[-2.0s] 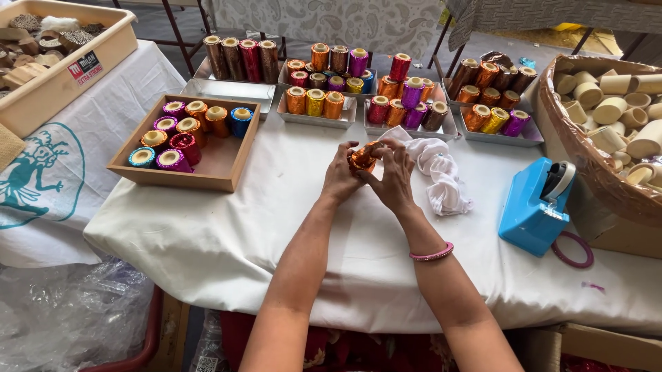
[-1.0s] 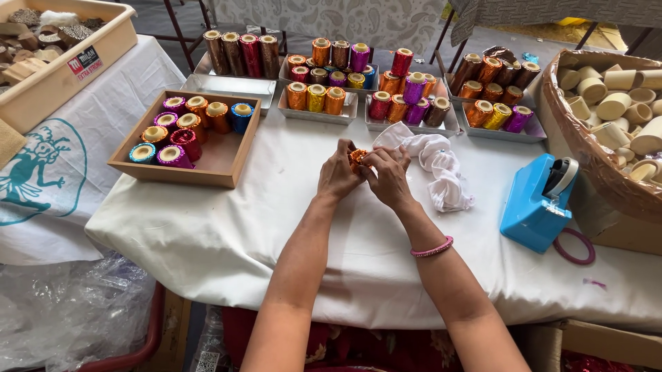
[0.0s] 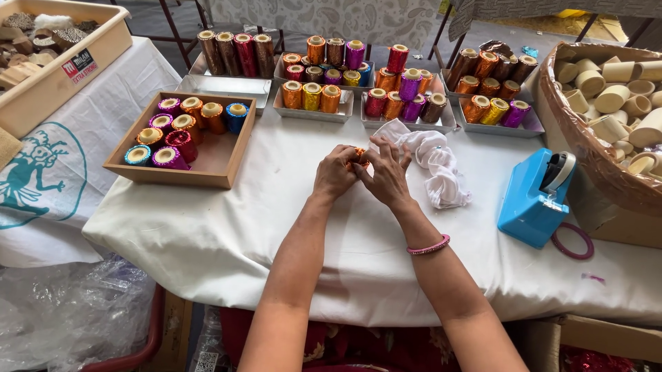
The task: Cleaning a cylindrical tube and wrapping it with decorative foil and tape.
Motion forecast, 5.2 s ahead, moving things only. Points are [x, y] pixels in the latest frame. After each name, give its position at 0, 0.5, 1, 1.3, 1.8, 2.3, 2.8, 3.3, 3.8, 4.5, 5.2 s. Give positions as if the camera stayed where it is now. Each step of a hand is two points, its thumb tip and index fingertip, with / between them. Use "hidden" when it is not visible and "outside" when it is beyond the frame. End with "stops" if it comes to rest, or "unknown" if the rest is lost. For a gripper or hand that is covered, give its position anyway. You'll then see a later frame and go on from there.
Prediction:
left hand: [360, 165]/[358, 159] [363, 170]/[355, 156] [363, 170]/[359, 155] [367, 171]/[355, 152] [367, 169]/[356, 149] [367, 168]/[362, 140] [372, 176]/[362, 134] stops

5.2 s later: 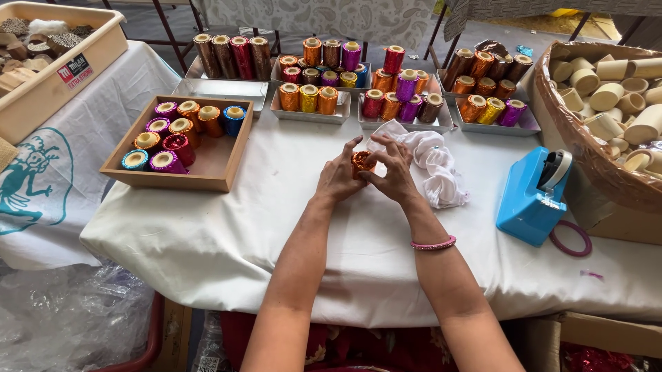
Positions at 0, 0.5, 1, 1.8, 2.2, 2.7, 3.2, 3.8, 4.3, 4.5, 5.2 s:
left hand: [371, 180]/[359, 137] [368, 177]/[360, 135] [372, 176]/[360, 139] [370, 176]/[361, 139] [371, 173]/[364, 151] [369, 172]/[361, 144] [369, 173]/[360, 148] [364, 173]/[361, 157] [372, 169]/[367, 154] [375, 167]/[371, 157] [378, 167]/[362, 138]
right hand: [360, 175]/[366, 165] [363, 172]/[369, 164] [362, 172]/[366, 162] [363, 167]/[367, 162] [360, 166]/[367, 160] [365, 165]/[367, 160] [379, 150]/[374, 156] [372, 154]/[370, 162] [382, 149]/[385, 145] [390, 143]/[394, 139] [626, 150]/[637, 145]

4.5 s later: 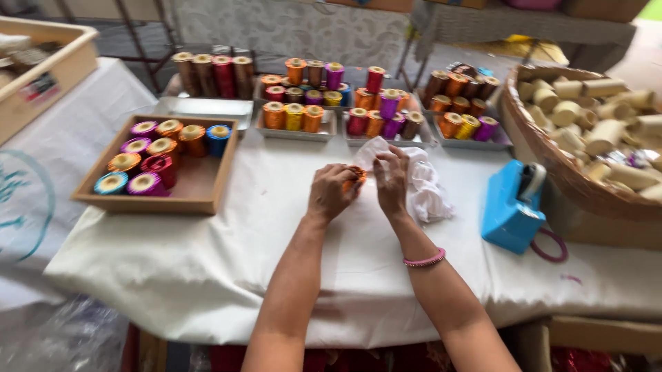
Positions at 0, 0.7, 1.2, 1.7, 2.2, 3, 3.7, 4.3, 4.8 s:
orange foil-wrapped tube: [354, 177] [348, 185] [339, 175] [326, 164] [349, 177] stops
left hand: [360, 185]/[355, 176] [362, 185]/[345, 157] [347, 173]/[323, 149] [319, 156]/[311, 148] [362, 187]/[344, 157] [357, 184]/[345, 154] [356, 182]/[345, 167] stops
right hand: [373, 161]/[376, 157] [585, 160]/[594, 155] [554, 173]/[555, 152] [571, 148]/[565, 149] [536, 132]/[534, 118] [356, 176]/[357, 169] [356, 179]/[356, 174] [356, 179]/[359, 175] [354, 182]/[358, 167]

